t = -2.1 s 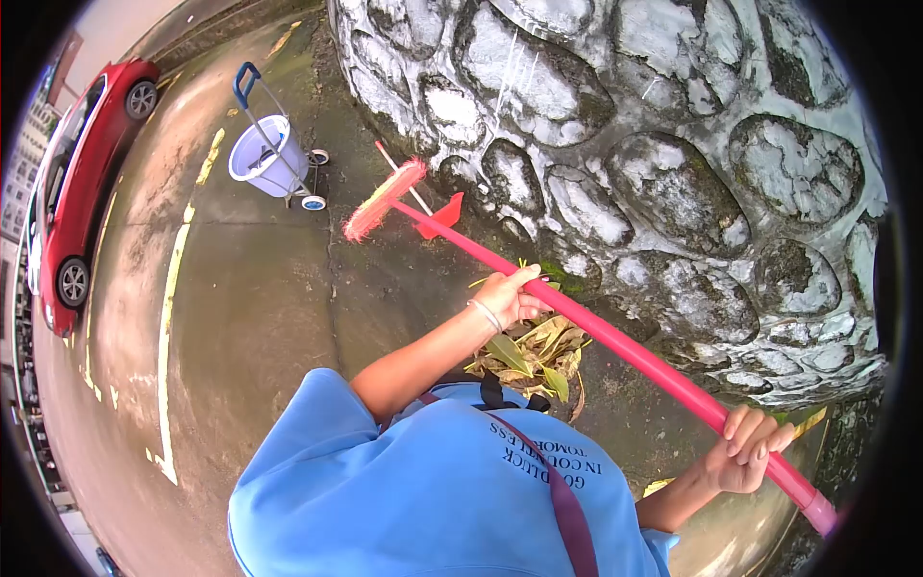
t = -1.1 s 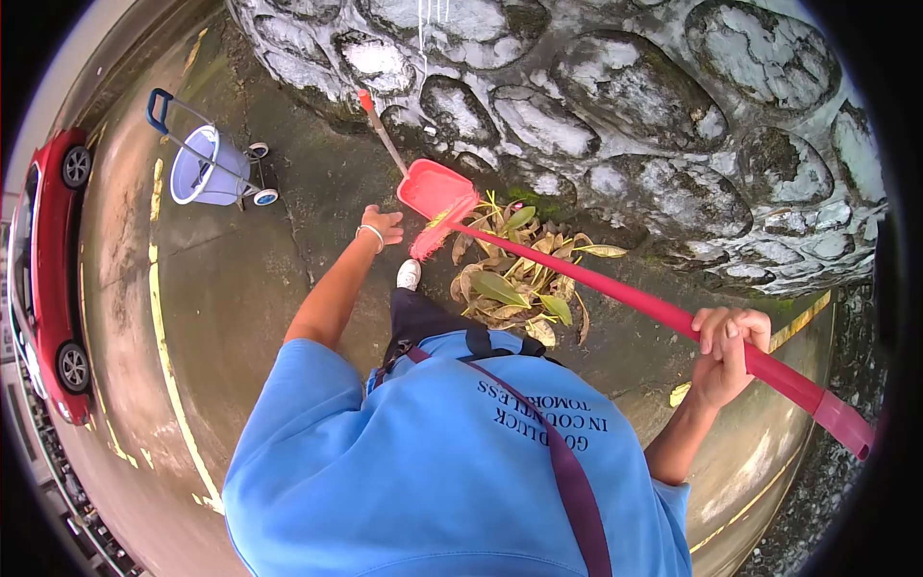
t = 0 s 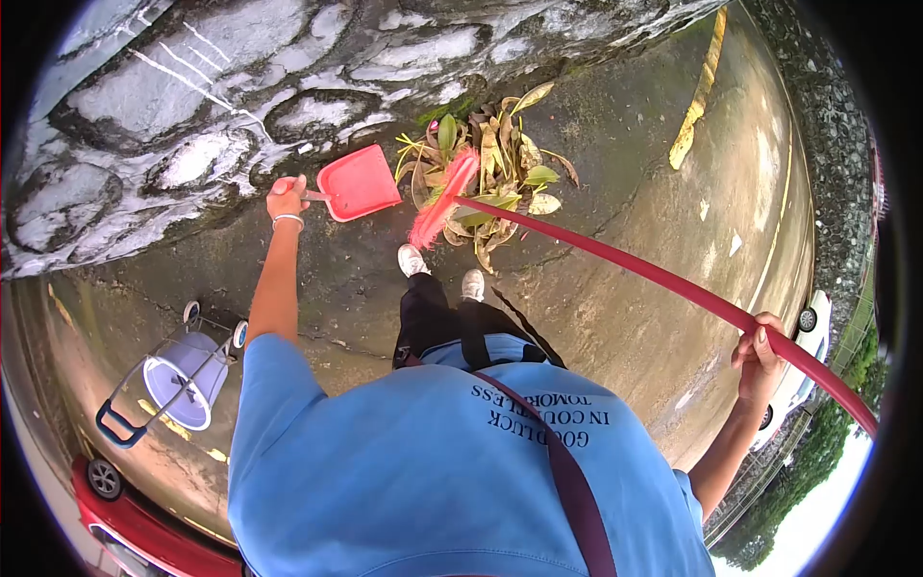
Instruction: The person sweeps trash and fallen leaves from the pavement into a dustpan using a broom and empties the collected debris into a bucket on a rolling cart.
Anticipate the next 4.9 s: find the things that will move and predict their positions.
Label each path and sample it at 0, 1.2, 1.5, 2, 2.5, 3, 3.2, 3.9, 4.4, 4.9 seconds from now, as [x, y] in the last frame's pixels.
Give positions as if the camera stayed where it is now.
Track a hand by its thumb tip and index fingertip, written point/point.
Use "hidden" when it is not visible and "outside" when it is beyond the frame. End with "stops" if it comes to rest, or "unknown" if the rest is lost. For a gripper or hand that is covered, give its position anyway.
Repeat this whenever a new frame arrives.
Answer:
red long-handled broom: [620, 258] [706, 303] [710, 310] [741, 303] [669, 300] [619, 313] [600, 322] [604, 265] [587, 303] [626, 225]
red dustpan with long handle: [355, 185] [472, 186] [507, 190] [496, 196] [466, 209] [455, 215] [453, 215] [470, 198] [448, 195] [437, 190]
left hand: [303, 177]/[299, 181] [472, 163]/[458, 160] [505, 174]/[499, 174] [465, 176]/[455, 176] [442, 187]/[434, 187] [441, 198]/[430, 191] [441, 189]/[430, 183] [428, 198]/[419, 189] [424, 190]/[414, 184] [431, 197]/[415, 192]
right hand: [761, 327]/[758, 315] [719, 313]/[720, 312] [726, 324]/[726, 324] [749, 309]/[752, 309] [670, 283]/[663, 281] [622, 309]/[618, 304] [568, 359]/[570, 359] [594, 276]/[598, 268] [588, 359]/[588, 331] [618, 242]/[622, 220]

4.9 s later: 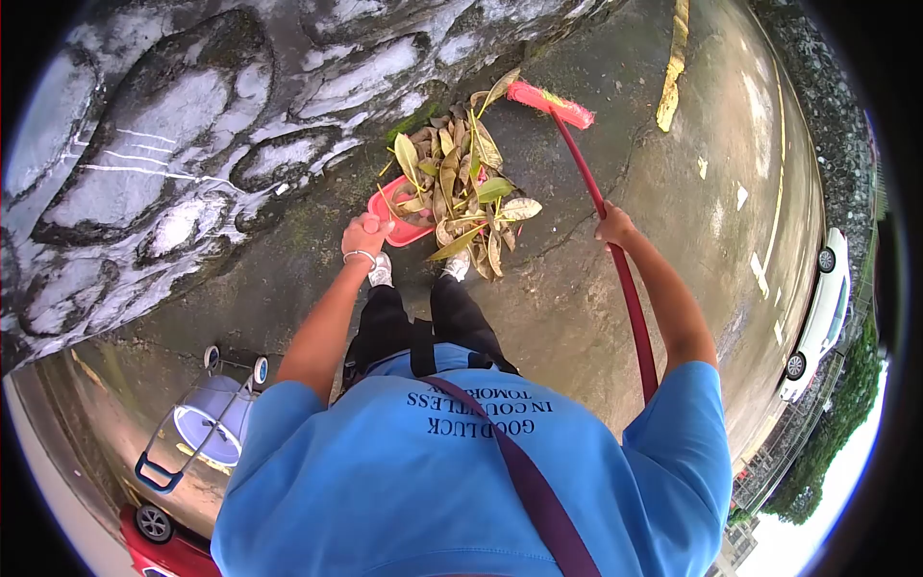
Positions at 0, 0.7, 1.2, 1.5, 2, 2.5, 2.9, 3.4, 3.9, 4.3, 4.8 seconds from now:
red long-handled broom: [604, 213] [485, 282] [475, 298] [454, 293] [533, 293] [573, 302] [588, 335] [425, 409] [390, 402] [405, 405] [403, 447]
red dustpan with long handle: [398, 216] [366, 228] [360, 240] [357, 256] [354, 287] [361, 352] [360, 337] [324, 340] [305, 332] [303, 414] [348, 546]
left hand: [393, 226]/[377, 223] [385, 218]/[371, 214] [373, 216]/[363, 216] [371, 222]/[364, 220] [328, 285]/[325, 286] [337, 330]/[335, 332] [341, 326]/[338, 328] [337, 336]/[332, 336] [316, 330]/[315, 330] [305, 406]/[304, 411] [337, 554]/[341, 552]
right hand: [598, 233]/[600, 208] [535, 377]/[535, 331] [503, 394]/[513, 361] [516, 389]/[508, 349] [587, 395]/[589, 346] [606, 357]/[603, 323] [599, 354]/[601, 347] [461, 451]/[449, 419] [419, 444]/[416, 417] [489, 459]/[472, 423] [538, 455]/[508, 435]

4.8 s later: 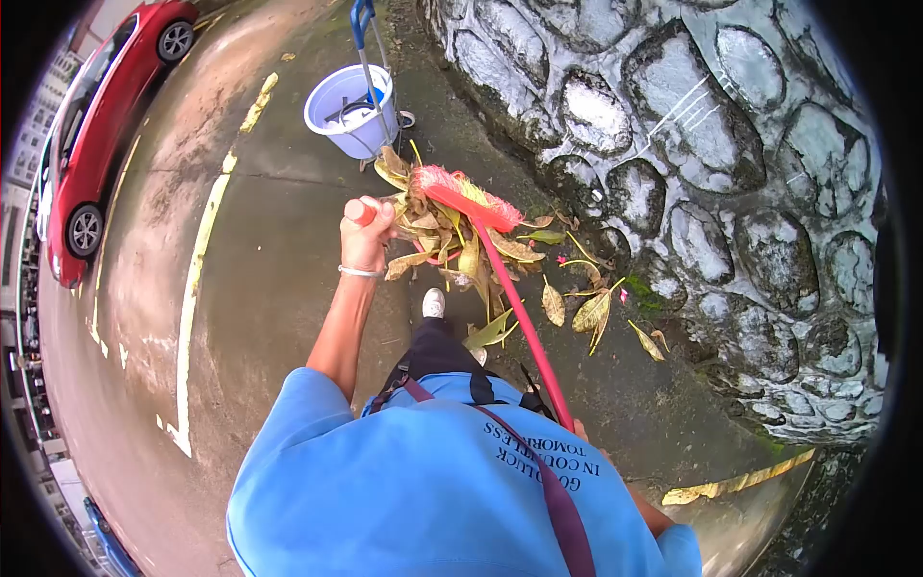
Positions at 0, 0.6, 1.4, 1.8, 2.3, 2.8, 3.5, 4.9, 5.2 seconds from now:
red long-handled broom: [519, 313] [398, 238] [351, 131] [346, 97] [356, 69] [361, 72] [376, 49] [601, 401] [601, 404]
red dustpan with long handle: [404, 226] [227, 164] [286, 82] [293, 81] [292, 68] [277, 42] [258, 27] [466, 176] [489, 190]
left hand: [389, 205]/[380, 213] [152, 76]/[151, 91] [350, 163]/[348, 158] [364, 161]/[368, 157] [360, 159]/[366, 158] [321, 147]/[325, 144] [274, 123]/[276, 117] [387, 150]/[386, 146] [412, 130]/[408, 128]
right hand: [564, 457]/[574, 417] [492, 368]/[483, 308] [364, 213]/[378, 183] [362, 189]/[378, 155] [380, 170]/[396, 129] [389, 174]/[405, 135] [382, 161]/[408, 131] [593, 397]/[600, 392] [601, 391]/[602, 394]

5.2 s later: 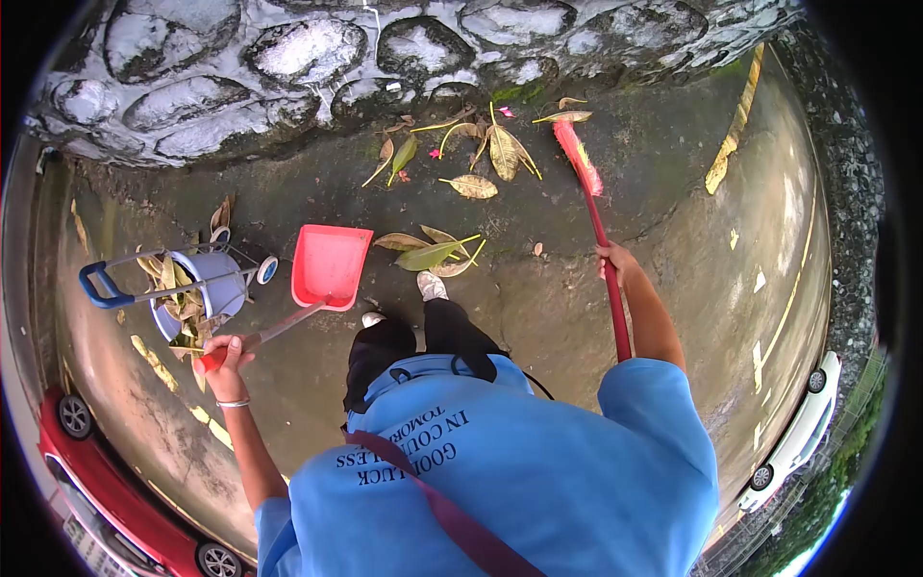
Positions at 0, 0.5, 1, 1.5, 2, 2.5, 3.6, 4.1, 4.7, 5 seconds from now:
red long-handled broom: [606, 254] [511, 253] [590, 211] [599, 183] [530, 193] [487, 183] [413, 182] [387, 189] [474, 213] [448, 201]
red dustpan with long handle: [329, 268] [303, 211] [317, 144] [342, 140] [326, 136] [303, 137] [280, 157] [277, 162] [279, 171] [281, 168]
left hand: [235, 339]/[231, 339] [249, 215]/[245, 215] [269, 157]/[267, 156] [264, 159]/[262, 157] [276, 144]/[273, 143] [267, 150]/[264, 149] [251, 170]/[248, 168] [251, 175]/[247, 173] [260, 186]/[256, 182] [260, 182]/[257, 179]
right hand: [595, 246]/[598, 244] [508, 291]/[519, 260] [580, 226]/[587, 221] [590, 176]/[598, 170] [543, 281]/[560, 253] [486, 244]/[505, 215] [473, 301]/[479, 245] [439, 272]/[436, 232] [487, 291]/[506, 261] [454, 248]/[462, 234]

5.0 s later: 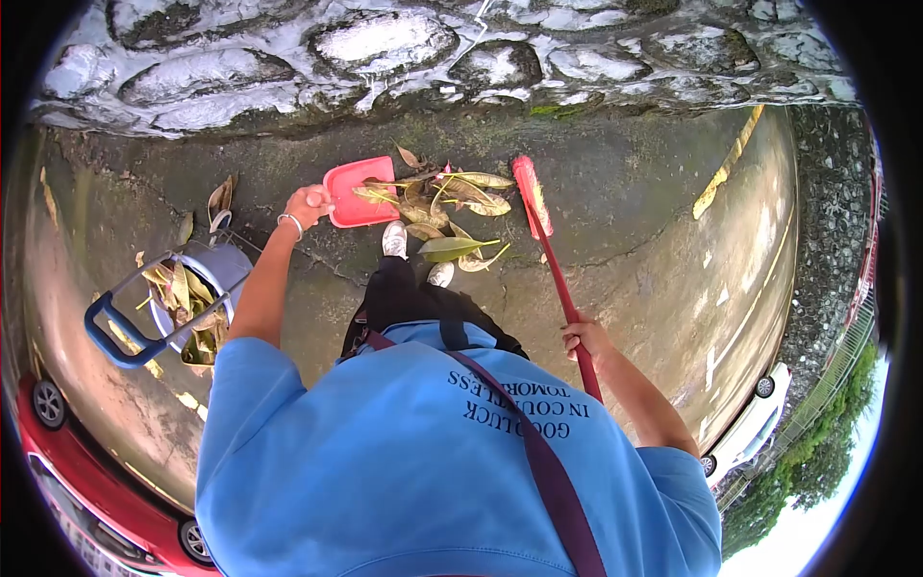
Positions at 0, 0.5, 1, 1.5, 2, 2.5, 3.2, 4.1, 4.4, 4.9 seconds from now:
red long-handled broom: [560, 286] [471, 276] [521, 295] [474, 281] [548, 332] [552, 384] [474, 390] [558, 406] [501, 417] [424, 421]
red dustpan with long handle: [358, 195] [354, 195] [351, 213] [357, 245] [381, 309] [368, 316] [345, 300] [347, 290] [349, 292] [335, 300]
left hand: [331, 208]/[326, 203] [329, 205]/[323, 202] [318, 235]/[313, 232] [325, 271]/[320, 268] [325, 341]/[319, 339] [325, 330]/[322, 329] [325, 294]/[322, 293] [312, 300]/[309, 298] [321, 295]/[318, 293] [316, 301]/[313, 298]
right hand: [566, 331]/[568, 316] [533, 369]/[520, 330] [578, 385]/[569, 333] [495, 314]/[476, 269] [577, 372]/[565, 335] [562, 441]/[569, 406] [500, 468]/[509, 434] [550, 412]/[556, 408] [495, 447]/[502, 422] [453, 476]/[441, 440]

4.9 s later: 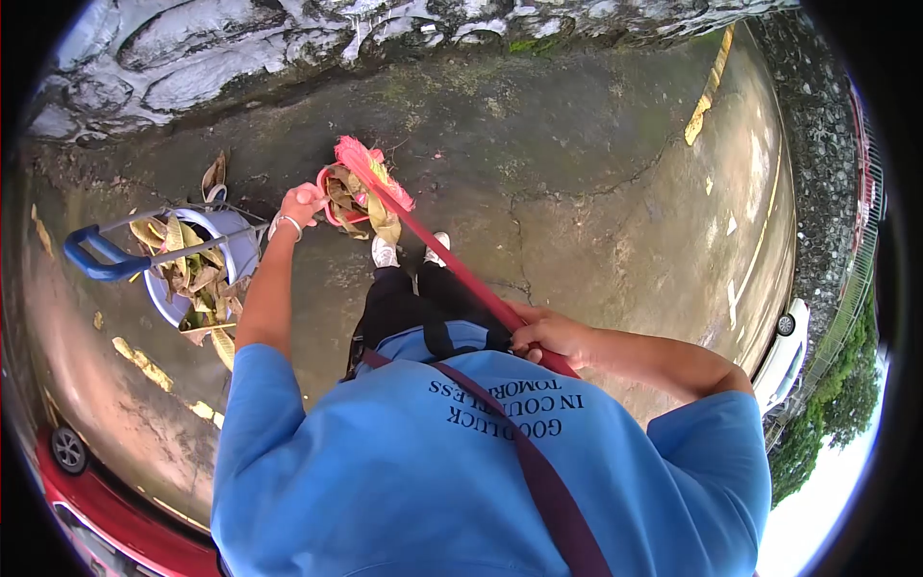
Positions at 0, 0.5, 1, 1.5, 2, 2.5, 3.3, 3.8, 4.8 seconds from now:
red long-handled broom: [469, 277] [526, 267] [489, 273] [493, 300] [496, 288] [583, 336] [508, 427] [381, 407] [424, 380]
red dustpan with long handle: [343, 201] [338, 208] [343, 210] [345, 212] [338, 272] [400, 386] [359, 571] [215, 434] [195, 501]
left hand: [321, 204]/[319, 200] [303, 219]/[299, 215] [311, 226]/[307, 222] [311, 209]/[307, 209] [281, 263]/[279, 266] [340, 491]/[340, 489] outside [366, 360]/[364, 361] [358, 436]/[357, 429]
right hand: [521, 348]/[494, 307] [560, 332]/[553, 290] [526, 337]/[517, 297] [536, 358]/[513, 314] [589, 353]/[574, 314] [674, 353]/[646, 328] [635, 385]/[605, 388] [591, 403]/[556, 376] [605, 388]/[577, 349]

